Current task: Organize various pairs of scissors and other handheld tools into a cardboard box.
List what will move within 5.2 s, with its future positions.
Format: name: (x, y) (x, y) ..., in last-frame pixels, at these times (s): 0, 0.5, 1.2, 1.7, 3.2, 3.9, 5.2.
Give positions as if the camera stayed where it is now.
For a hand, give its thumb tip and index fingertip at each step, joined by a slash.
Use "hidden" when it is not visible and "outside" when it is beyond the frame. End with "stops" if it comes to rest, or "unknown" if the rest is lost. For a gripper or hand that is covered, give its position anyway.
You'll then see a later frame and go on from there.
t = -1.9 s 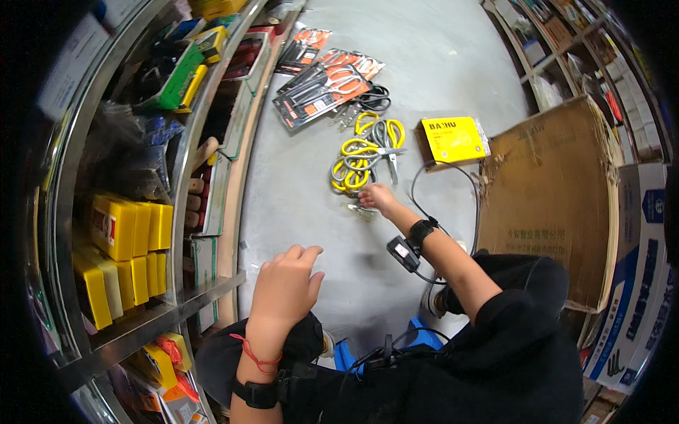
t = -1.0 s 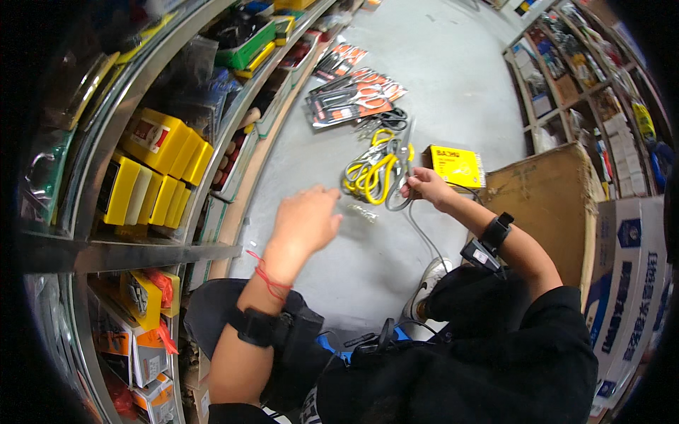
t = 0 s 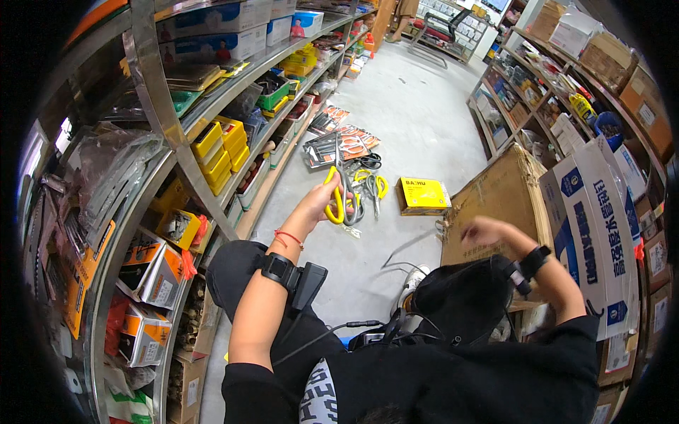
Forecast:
large yellow and grey scissors with dark blades: (339, 182) (332, 171) (352, 168) (311, 167) (405, 200) (400, 203) (408, 201)
clear plastic blade sleeve: (351, 231) (351, 231) (351, 231) (345, 234) (442, 140) (440, 144) (429, 178)
left hand: (336, 169)/(343, 190) (331, 163)/(333, 181) (354, 197)/(344, 195) (315, 204)/(306, 202) (338, 184)/(380, 217) (336, 189)/(370, 233) (348, 191)/(365, 240)
right hand: (465, 243)/(459, 237) (588, 317)/(580, 312) (404, 228)/(384, 230) (351, 240)/(353, 232) (446, 147)/(428, 137) (444, 157)/(425, 140) (453, 164)/(428, 153)

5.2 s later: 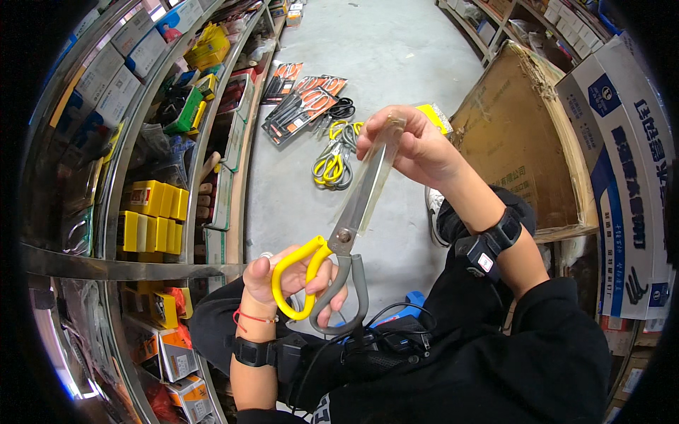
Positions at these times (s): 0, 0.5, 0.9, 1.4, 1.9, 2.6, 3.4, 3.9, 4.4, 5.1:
large yellow and grey scissors with dark blades: (341, 243) (343, 244) (342, 242) (345, 224) (344, 225) (340, 210) (347, 214) (347, 215) (343, 212) (337, 214)
clear plastic blade sleeve: (375, 175) (371, 179) (368, 181) (365, 166) (363, 170) (348, 155) (359, 158) (358, 162) (352, 158) (346, 158)
left hand: (252, 258)/(313, 289) (259, 257)/(312, 291) (262, 258)/(317, 287) (266, 241)/(332, 261) (265, 242)/(334, 257) (298, 245)/(330, 256) (306, 247)/(330, 262) (306, 249)/(333, 263) (301, 242)/(333, 256) (293, 241)/(328, 258)
right hand: (410, 136)/(364, 123) (404, 147)/(365, 136) (401, 147)/(369, 141) (386, 120)/(360, 122) (381, 130)/(357, 129) (373, 112)/(355, 112) (376, 110)/(367, 108) (374, 114)/(365, 116) (352, 144)/(352, 148) (343, 161)/(344, 165)

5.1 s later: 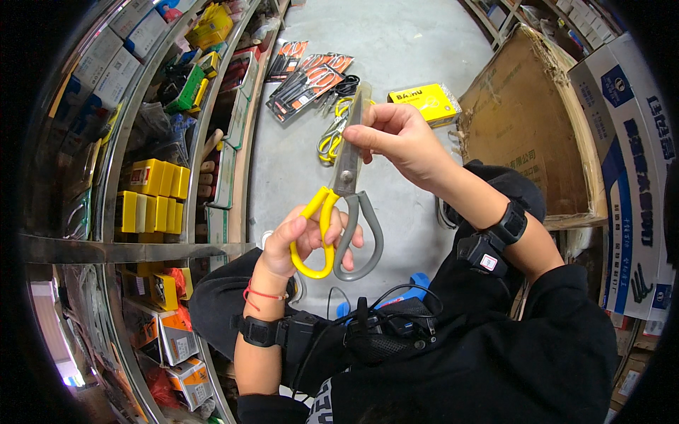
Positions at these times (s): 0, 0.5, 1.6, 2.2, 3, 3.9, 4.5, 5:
large yellow and grey scissors with dark blades: (344, 188) (339, 185) (346, 181) (353, 188) (336, 177) (332, 184) (344, 160) (297, 147)
clear plastic blade sleeve: (354, 129) (351, 127) (358, 129) (361, 145) (340, 133) (333, 152) (349, 124) (287, 94)
yellow cardboard box: (425, 106) (425, 106) (425, 106) (425, 106) (425, 106) (423, 109) (430, 100) (419, 122)
left hand: (297, 216)/(334, 235) (300, 212)/(329, 232) (311, 209)/(334, 225) (320, 211)/(342, 228) (311, 200)/(332, 218) (313, 198)/(327, 218) (333, 187)/(338, 204) (288, 179)/(307, 197)
right hand: (351, 132)/(352, 137) (340, 149)/(343, 154) (348, 137)/(354, 148) (366, 118)/(362, 120) (406, 117)/(402, 109) (394, 145)/(401, 135) (439, 87)/(445, 89) (475, 107)/(468, 103)

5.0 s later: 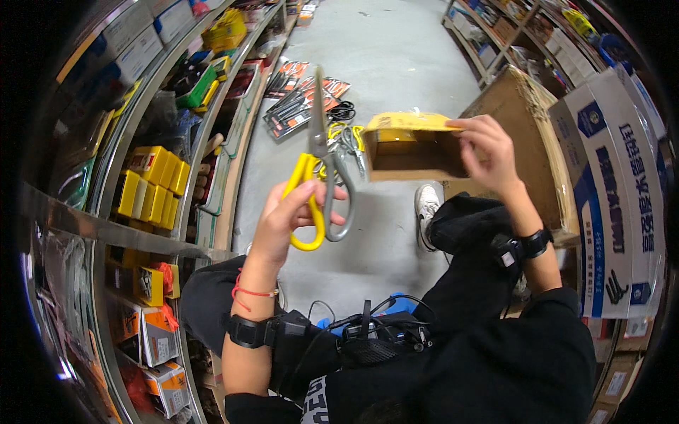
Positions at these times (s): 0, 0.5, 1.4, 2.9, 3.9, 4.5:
large yellow and grey scissors with dark blades: (319, 152) (308, 150) (340, 170) (386, 197) (354, 246) (353, 246)
clear plastic blade sleeve: (318, 103) (305, 100) (341, 119) hidden hidden hidden
yellow cardboard box: (416, 147) (403, 166) (374, 227) (364, 230) (366, 236) (368, 239)
left hand: (309, 179)/(320, 199) (292, 178)/(310, 199) (328, 196)/(336, 212) (332, 253)/(333, 232) (337, 269)/(338, 244) (340, 271)/(340, 255)
right hand: (468, 137)/(462, 132) (457, 155)/(451, 150) (398, 214)/(391, 207) (404, 173)/(402, 170) (366, 247)/(365, 246) (368, 250)/(367, 247)

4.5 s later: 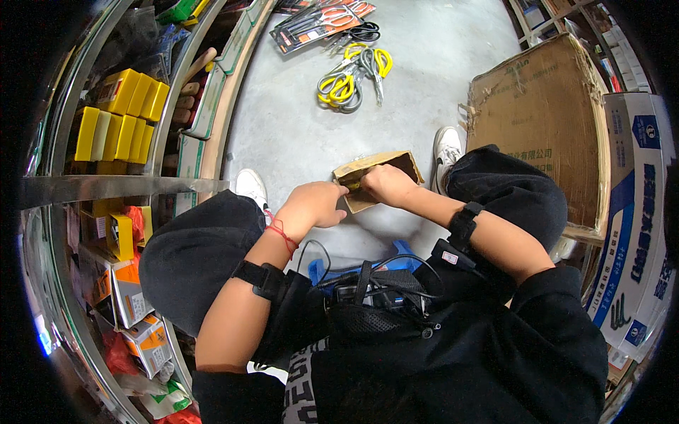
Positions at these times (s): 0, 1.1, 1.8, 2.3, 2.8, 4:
yellow cardboard box: (378, 179) (379, 179) (379, 186) (378, 185) (377, 189) (368, 169)
left hand: (340, 213)/(342, 193) (343, 211)/(343, 184) (351, 219)/(348, 195) (349, 218)/(347, 191) (351, 221)/(351, 190) (342, 213)/(340, 178)
right hand: (374, 190)/(374, 186) (377, 175)/(377, 174) (375, 190)/(374, 189) (378, 184)/(378, 183) (380, 196)/(376, 192) (413, 106)/(417, 108)

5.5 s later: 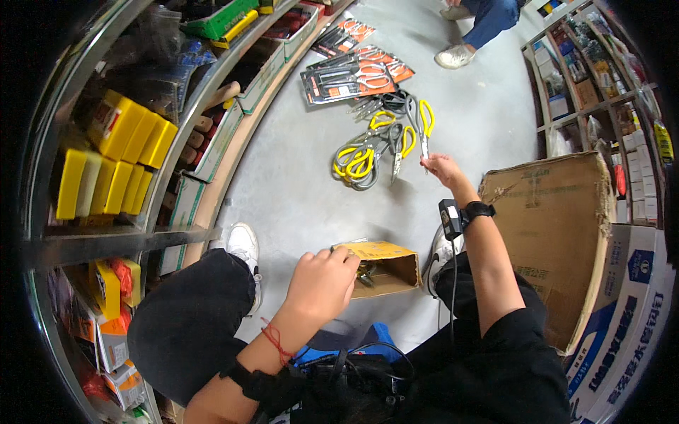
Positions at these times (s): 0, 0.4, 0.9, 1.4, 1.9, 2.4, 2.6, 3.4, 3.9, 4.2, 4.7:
yellow and grey scissors with shiny blades: (422, 131) (479, 117) (354, 264) (343, 272) (332, 265) (335, 247) (344, 251) (414, 308) (400, 307) (399, 291) (374, 282)
yellow cardboard box: (376, 268) (376, 268) (376, 268) (376, 268) (376, 268) (376, 268) (376, 268) (376, 268) (385, 266) (376, 264) (375, 282)
left hand: (350, 271)/(352, 261) (354, 193)/(349, 160) (247, 164)/(346, 143) (230, 199)/(319, 135) (190, 185)/(287, 119) (183, 174)/(265, 110) (194, 183)/(276, 121) (315, 208)/(359, 195) (346, 264)/(344, 246) (343, 264)/(335, 256) (350, 286)/(333, 286)
right hand: (423, 146)/(422, 145) (454, 211)/(448, 202) (380, 331)/(378, 308) (405, 338)/(375, 328) (392, 342)/(372, 341) (402, 322)/(398, 334) (402, 315)/(396, 325) (459, 366)/(451, 372) (428, 331)/(422, 342) (412, 308)/(406, 317) (388, 290)/(384, 296)

